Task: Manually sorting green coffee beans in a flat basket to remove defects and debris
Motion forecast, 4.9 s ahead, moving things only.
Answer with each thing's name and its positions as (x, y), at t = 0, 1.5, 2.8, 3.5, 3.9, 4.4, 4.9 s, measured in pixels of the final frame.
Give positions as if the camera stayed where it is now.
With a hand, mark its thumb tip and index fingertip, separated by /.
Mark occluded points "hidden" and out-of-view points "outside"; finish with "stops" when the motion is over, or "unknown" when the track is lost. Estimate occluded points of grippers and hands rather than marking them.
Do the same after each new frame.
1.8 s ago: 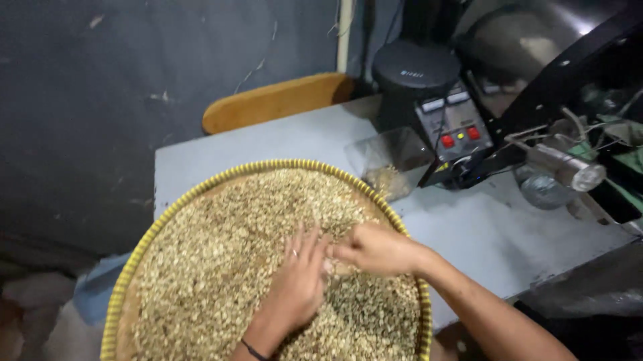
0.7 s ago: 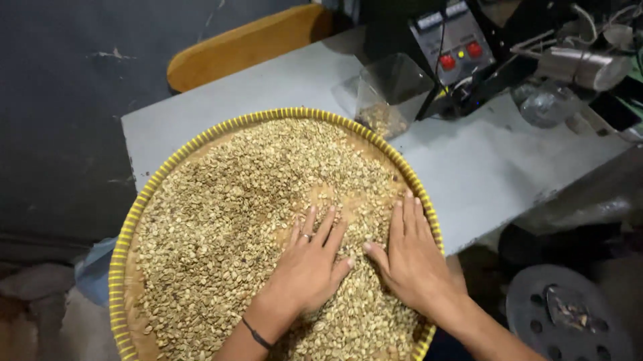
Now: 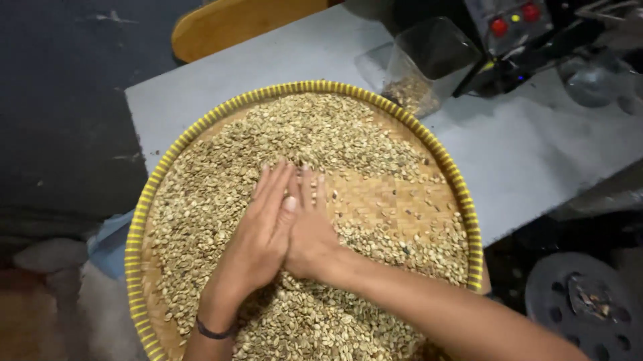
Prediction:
pile of green coffee beans: (291, 226) (299, 245) (303, 246) (302, 241) stops
left hand: (292, 197)/(293, 164) (284, 231)/(277, 199) (310, 223)/(302, 188) (316, 237)/(319, 218) (301, 229)/(313, 221) (314, 225)/(312, 226) (319, 226)/(314, 228)
right hand: (260, 229)/(262, 177) (297, 203)/(298, 161) (341, 216)/(323, 177) (345, 213)/(337, 210) (335, 213)/(329, 210) (337, 215)/(332, 214) (343, 209)/(338, 203)

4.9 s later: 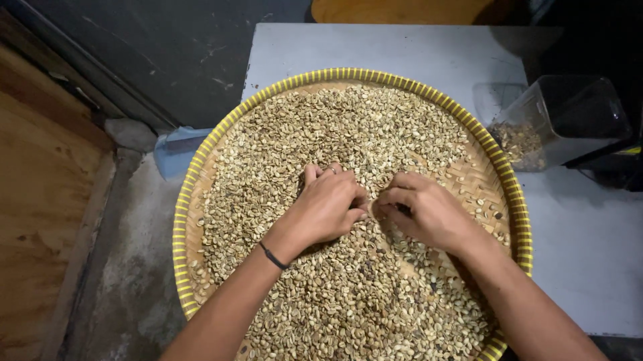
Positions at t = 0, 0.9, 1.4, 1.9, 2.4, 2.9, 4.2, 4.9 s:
left hand: (359, 220)/(354, 220) (366, 301)/(370, 249) (368, 314)/(381, 265) (362, 294)/(361, 245) (363, 329)/(369, 279) (341, 241)/(345, 239) (369, 275)/(365, 270) (351, 231)/(357, 234)
right hand: (388, 216)/(386, 209) (390, 300)/(379, 250) (411, 305)/(390, 264) (388, 284)/(379, 237) (403, 319)/(383, 272) (385, 255)/(381, 246) (423, 230)/(410, 221) (392, 249)/(385, 243)

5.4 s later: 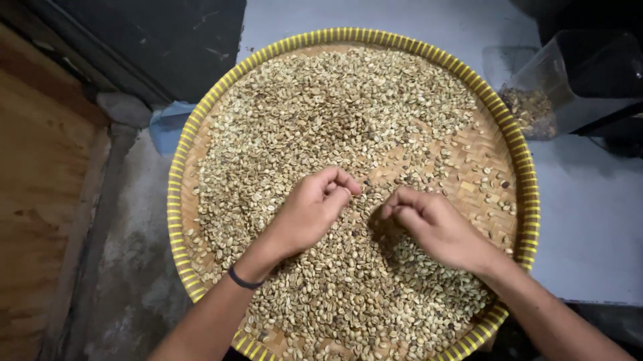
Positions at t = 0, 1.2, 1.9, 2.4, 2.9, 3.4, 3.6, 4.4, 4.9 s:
left hand: (345, 194)/(357, 194) (350, 231)/(355, 229) (349, 234)/(347, 232) (342, 231)/(344, 230) (338, 207)/(336, 204) (352, 230)/(358, 227) (353, 228)/(359, 227) (340, 189)/(347, 200) (341, 237)/(345, 234)
right hand: (395, 210)/(379, 219) (404, 206)/(388, 214) (383, 231)/(379, 230) (408, 183)/(398, 196) (373, 183)/(362, 180) (376, 195)/(373, 191) (381, 195)/(372, 190) (372, 231)/(370, 230) (395, 195)/(385, 207)

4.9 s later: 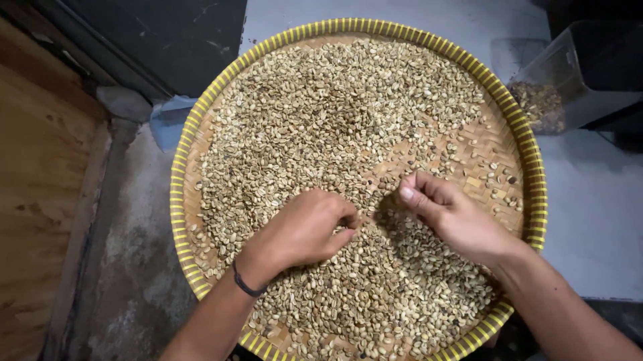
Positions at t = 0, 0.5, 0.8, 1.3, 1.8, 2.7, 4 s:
left hand: (347, 234)/(351, 231) (351, 188)/(350, 194) (350, 189)/(361, 189) (363, 192)/(363, 195) (374, 194)/(366, 191) (385, 163)/(393, 172) (392, 125)/(396, 145)
right hand: (403, 192)/(392, 204) (393, 222)/(381, 227) (391, 231)/(384, 230) (389, 237)/(397, 225) (447, 171)/(455, 157) (415, 179)/(418, 176) (438, 147)/(435, 144)

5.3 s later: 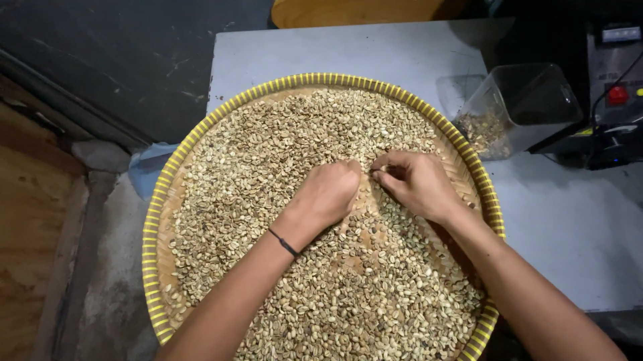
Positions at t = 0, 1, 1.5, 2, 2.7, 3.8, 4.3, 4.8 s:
left hand: (351, 189)/(351, 187) (332, 160)/(341, 174) (332, 173)/(337, 181) (319, 229)/(320, 229) (309, 221)/(314, 221) (318, 220)/(314, 225) (313, 211)/(316, 218) (319, 206)/(323, 206)
right hand: (381, 180)/(371, 169) (385, 184)/(378, 177) (386, 188)/(387, 184) (386, 196)/(372, 193) (354, 226)/(344, 222) (356, 231)/(350, 233) (355, 244)/(348, 239) (368, 232)/(356, 229)

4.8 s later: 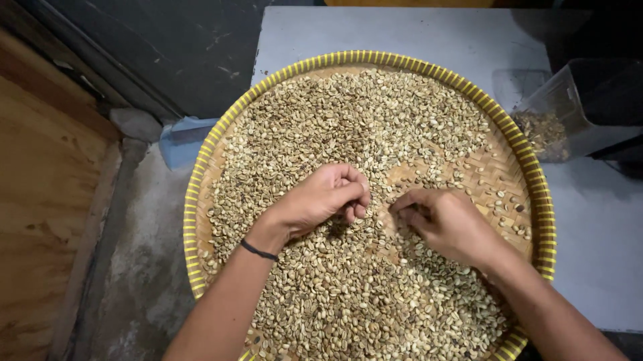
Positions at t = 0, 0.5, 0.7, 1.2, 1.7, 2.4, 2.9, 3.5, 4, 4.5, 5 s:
left hand: (363, 190)/(365, 191) (371, 230)/(383, 217) (370, 233)/(377, 225) (390, 244)/(400, 237) (390, 233)/(384, 239) (380, 204)/(381, 225) (375, 255)/(375, 254) (369, 173)/(375, 195) (371, 212)/(375, 234) (364, 152)/(379, 164) (427, 190)/(436, 158)
right hand: (409, 222)/(395, 218) (419, 225)/(406, 219) (409, 221)/(401, 216) (409, 211)/(411, 202) (424, 218)/(411, 225) (394, 269)/(390, 264) (433, 229)/(421, 218) (377, 292)/(352, 294) (443, 178)/(427, 170) (428, 185)/(403, 188) (426, 184)/(399, 186)

